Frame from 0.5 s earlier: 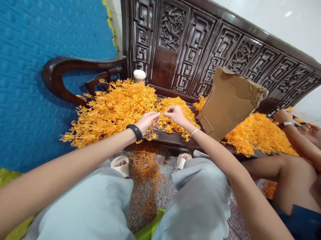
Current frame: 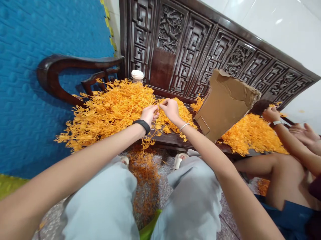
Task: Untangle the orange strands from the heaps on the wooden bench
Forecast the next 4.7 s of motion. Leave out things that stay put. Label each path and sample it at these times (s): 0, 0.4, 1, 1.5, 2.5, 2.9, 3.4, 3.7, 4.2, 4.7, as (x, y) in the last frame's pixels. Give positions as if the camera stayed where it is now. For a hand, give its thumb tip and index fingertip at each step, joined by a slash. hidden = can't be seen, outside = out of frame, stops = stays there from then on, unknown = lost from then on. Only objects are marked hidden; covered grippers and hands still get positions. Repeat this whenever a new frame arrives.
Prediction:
orange branched plastic strands: (152, 128) (155, 123) (156, 130) (156, 130) (153, 136) (149, 131) (148, 139) (143, 137) (141, 134) (150, 130)
left hand: (159, 106)/(158, 109) (160, 107)/(158, 111) (160, 110)/(164, 113) (166, 112)/(168, 113) (162, 114)/(162, 119) (158, 107)/(159, 112) (156, 118)/(159, 123) (146, 117)/(151, 121) (142, 109)/(149, 115) (151, 118)/(151, 119)
right hand: (161, 105)/(161, 107) (170, 101)/(169, 102) (185, 113)/(185, 110) (166, 111)/(167, 123) (164, 117)/(164, 119) (160, 108)/(160, 111) (182, 114)/(181, 111) (180, 115)/(179, 110) (149, 134)/(149, 131) (155, 123)/(154, 120)

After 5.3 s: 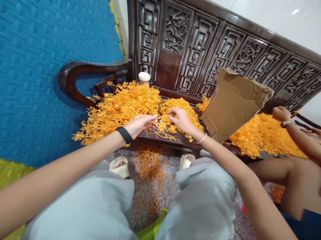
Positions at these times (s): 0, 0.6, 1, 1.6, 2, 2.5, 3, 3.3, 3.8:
orange branched plastic strands: (159, 129) (160, 133) (163, 129) (162, 133) (149, 134) (150, 135) (155, 135) (157, 131) (148, 132)
left hand: (158, 118)/(158, 121) (163, 118)/(162, 124) (165, 111)/(163, 116) (164, 120)/(160, 126) (150, 120)/(145, 130) (151, 122)/(145, 130) (162, 121)/(157, 127) (164, 117)/(159, 122) (150, 113)/(145, 121)
right hand: (170, 116)/(167, 115) (173, 110)/(172, 111) (175, 102)/(174, 102) (195, 109)/(194, 109) (181, 117)/(180, 114) (166, 126)/(167, 127) (175, 110)/(174, 112) (175, 104)/(174, 104) unknown

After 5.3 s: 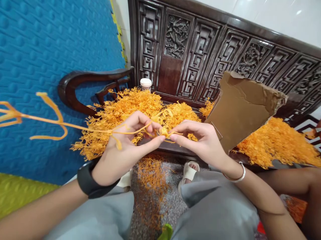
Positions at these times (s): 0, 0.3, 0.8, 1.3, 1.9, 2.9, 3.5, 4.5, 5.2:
orange branched plastic strands: (135, 132) (137, 134) (141, 139) (144, 141) (155, 135) (153, 129) (145, 127) (144, 128) (149, 131)
left hand: (164, 137)/(149, 135) (163, 139)/(151, 138) (161, 143)/(155, 140) (163, 145)/(159, 144) (167, 141)/(159, 138) (164, 133)/(156, 131) (160, 131)/(152, 127) (158, 131)/(151, 129) (163, 135)/(160, 141)
right hand: (172, 137)/(170, 137) (172, 142)/(171, 139) (168, 145)/(169, 147) (166, 148)/(169, 149) (167, 146)/(173, 154) (164, 136)/(168, 141) (165, 131)/(161, 131) (168, 132)/(162, 128) (171, 139)/(160, 135)

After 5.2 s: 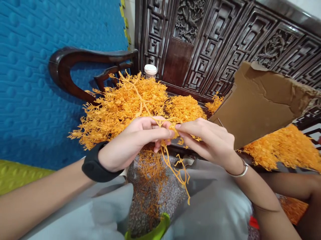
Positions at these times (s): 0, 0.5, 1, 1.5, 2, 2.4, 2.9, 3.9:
orange branched plastic strands: (160, 127) (156, 132) (161, 131) (175, 164) (144, 121) (159, 127) (161, 126) (157, 129)
left hand: (176, 132)/(172, 139) (175, 140)/(162, 151) (175, 138)/(167, 146) (177, 170)/(172, 176) (161, 123)/(154, 131) (176, 130)/(167, 136) (173, 122)/(170, 130) (164, 114)/(165, 128)
right hand: (185, 138)/(174, 133) (175, 148)/(173, 145) (173, 144)/(179, 147) (184, 159)/(190, 169) (196, 144)/(191, 137) (181, 142)/(179, 137) (188, 132)/(187, 132) (182, 116)/(177, 122)

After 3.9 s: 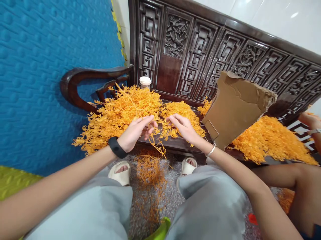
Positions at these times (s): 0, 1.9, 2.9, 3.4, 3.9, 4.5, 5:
orange branched plastic strands: (150, 129) (182, 145) (156, 131) (152, 131) (155, 133) (166, 134) (168, 151)
left hand: (156, 116)/(157, 128) (182, 129)/(173, 139) (149, 113)/(145, 122) (151, 117)/(146, 127) (157, 120)/(152, 129) (169, 120)/(166, 127) (173, 133)/(167, 140)
right hand: (170, 118)/(168, 123) (201, 94)/(198, 95) (157, 124)/(157, 122) (167, 118)/(168, 119) (175, 118)/(176, 119) (179, 106)/(179, 110) (191, 100)/(190, 102)

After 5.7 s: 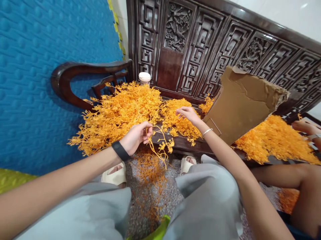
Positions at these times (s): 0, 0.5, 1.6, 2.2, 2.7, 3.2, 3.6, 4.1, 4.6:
orange branched plastic strands: (156, 139) (157, 136) (148, 146) (158, 140) (157, 147) (140, 141) (140, 139) (142, 137) (146, 134)
left hand: (153, 125)/(150, 131) (154, 120)/(151, 127) (163, 127)/(164, 135) (167, 119)/(168, 125) (169, 125)/(166, 132) (142, 124)/(144, 132) (138, 125)/(143, 128) (139, 124)/(141, 130) (145, 124)/(142, 134)
right hand: (178, 110)/(177, 114) (174, 136)/(172, 135) (184, 114)/(187, 118) (182, 102)/(182, 105) (198, 97)/(197, 99) (190, 105)/(191, 104) (161, 126)/(163, 130) (168, 128)/(170, 130) (180, 124)/(180, 124)

